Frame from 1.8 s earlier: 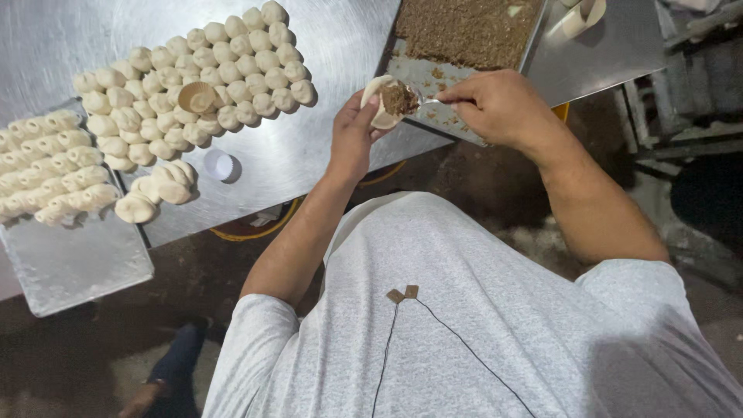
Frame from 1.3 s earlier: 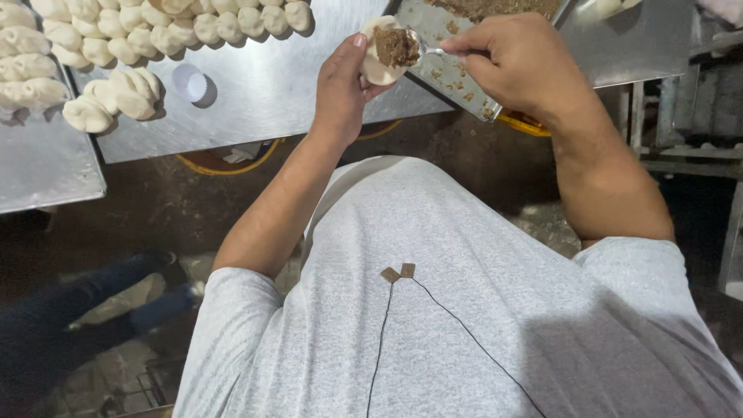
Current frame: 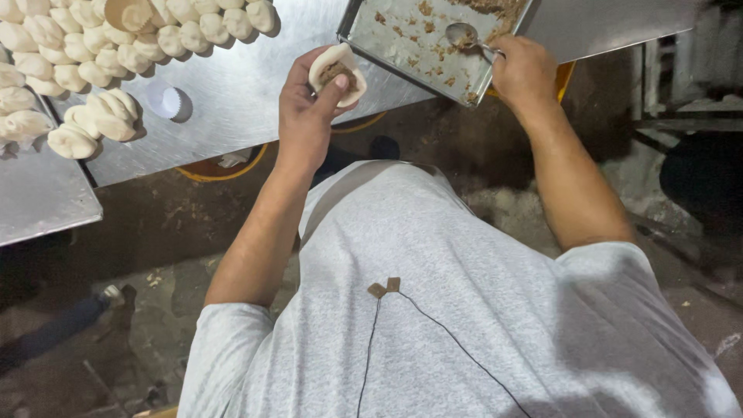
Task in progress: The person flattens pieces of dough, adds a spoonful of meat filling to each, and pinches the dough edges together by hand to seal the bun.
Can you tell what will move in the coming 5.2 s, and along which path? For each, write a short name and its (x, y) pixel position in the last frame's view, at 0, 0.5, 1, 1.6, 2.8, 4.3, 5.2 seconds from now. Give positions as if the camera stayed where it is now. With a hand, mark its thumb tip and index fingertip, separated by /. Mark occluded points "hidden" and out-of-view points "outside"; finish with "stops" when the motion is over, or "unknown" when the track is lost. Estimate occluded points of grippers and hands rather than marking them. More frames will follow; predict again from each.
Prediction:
white dough bun: (338, 77) (347, 99) (241, 154) (158, 179) (159, 119) (145, 136) (147, 140)
metal spoon: (474, 42) outside stops
spoonful of meat filling: (337, 77) (344, 103) (240, 155) hidden hidden hidden hidden
left hand: (343, 79)/(334, 54) (342, 108)/(341, 74) (241, 154)/(240, 124) (156, 187)/(129, 166) (179, 133)/(94, 82) (155, 137)/(92, 113) (146, 139)/(95, 112)
right hand: (503, 54)/(493, 44) (384, 120)/(364, 70) (273, 167)/(248, 143) (188, 172)/(157, 139) (168, 106)/(139, 104) (163, 133)/(129, 119) (168, 135)/(139, 124)

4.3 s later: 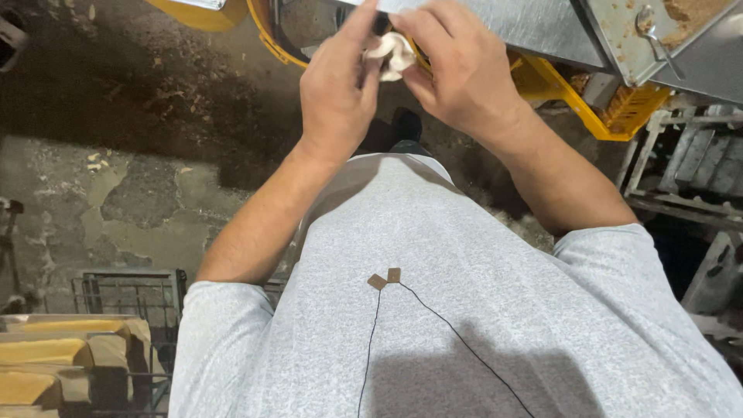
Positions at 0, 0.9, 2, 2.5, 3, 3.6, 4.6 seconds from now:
white dough bun: (391, 56) (385, 59) (282, 76) (250, 95) (222, 97) (234, 109) (209, 91)
left hand: (375, 56)/outside (373, 55)/(367, 1) (243, 74)/(252, 62) (227, 73)/(233, 75) (196, 107)/(197, 76) (245, 107)/(224, 79) (231, 103)/(188, 54)
right hand: (416, 65)/(410, 34) (407, 66)/(400, 41) (296, 77)/(301, 66) (272, 91)/(253, 65) (259, 95)/(250, 80) (268, 104)/(253, 95) (249, 82)/(235, 66)

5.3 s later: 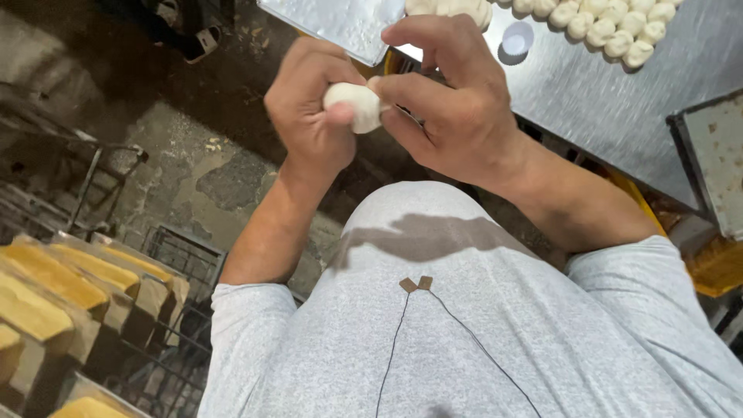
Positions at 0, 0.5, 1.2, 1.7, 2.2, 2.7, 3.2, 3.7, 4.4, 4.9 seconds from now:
white dough bun: (353, 107) (345, 99) (433, 92) (487, 113) (495, 50) (504, 75) (514, 103) (515, 83) (426, 107) (338, 83)
stack of white paper liners: (517, 39) (517, 39) (517, 39) (517, 39) (517, 39) (492, 56) (482, 86) (478, 75) (471, 59) (471, 59)
single white paper liner: hidden hidden hidden hidden hidden (495, 78) (499, 101) (508, 80) (426, 112) (335, 91)
left hand: (357, 122)/(354, 78) (352, 127)/(339, 64) (440, 86)/(408, 67) (462, 88)/(461, 85) (407, 94)/(405, 91) (484, 48)/(509, 51) (497, 62)/(505, 62) (511, 45)/(523, 29) (421, 78)/(439, 80) (349, 118)/(328, 73)
right hand: (392, 104)/(384, 91) (377, 84)/(369, 70) (462, 78)/(456, 55) (514, 114)/(513, 101) (510, 45)/(510, 42) (516, 72)/(521, 68) (521, 103)/(526, 103) (523, 90)/(529, 69) (441, 109)/(424, 86) (330, 92)/(334, 69)

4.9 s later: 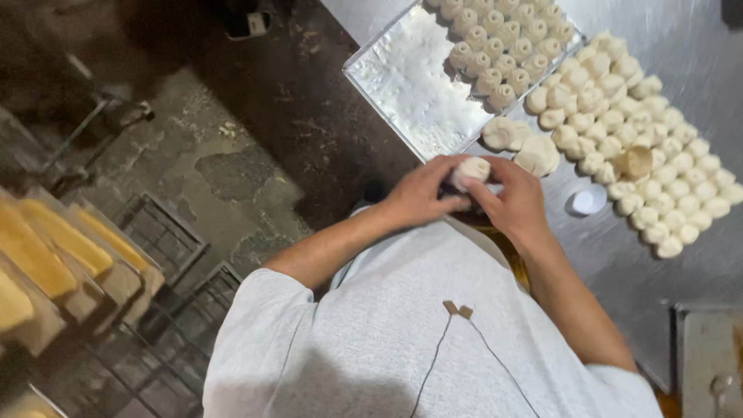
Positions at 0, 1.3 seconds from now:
white dough bun: (471, 173) outside
single white paper liner: (466, 178) outside
left hand: (463, 203)/(465, 158) (371, 4)/outside
right hand: (465, 182)/(475, 160) (419, 279)/(431, 287)

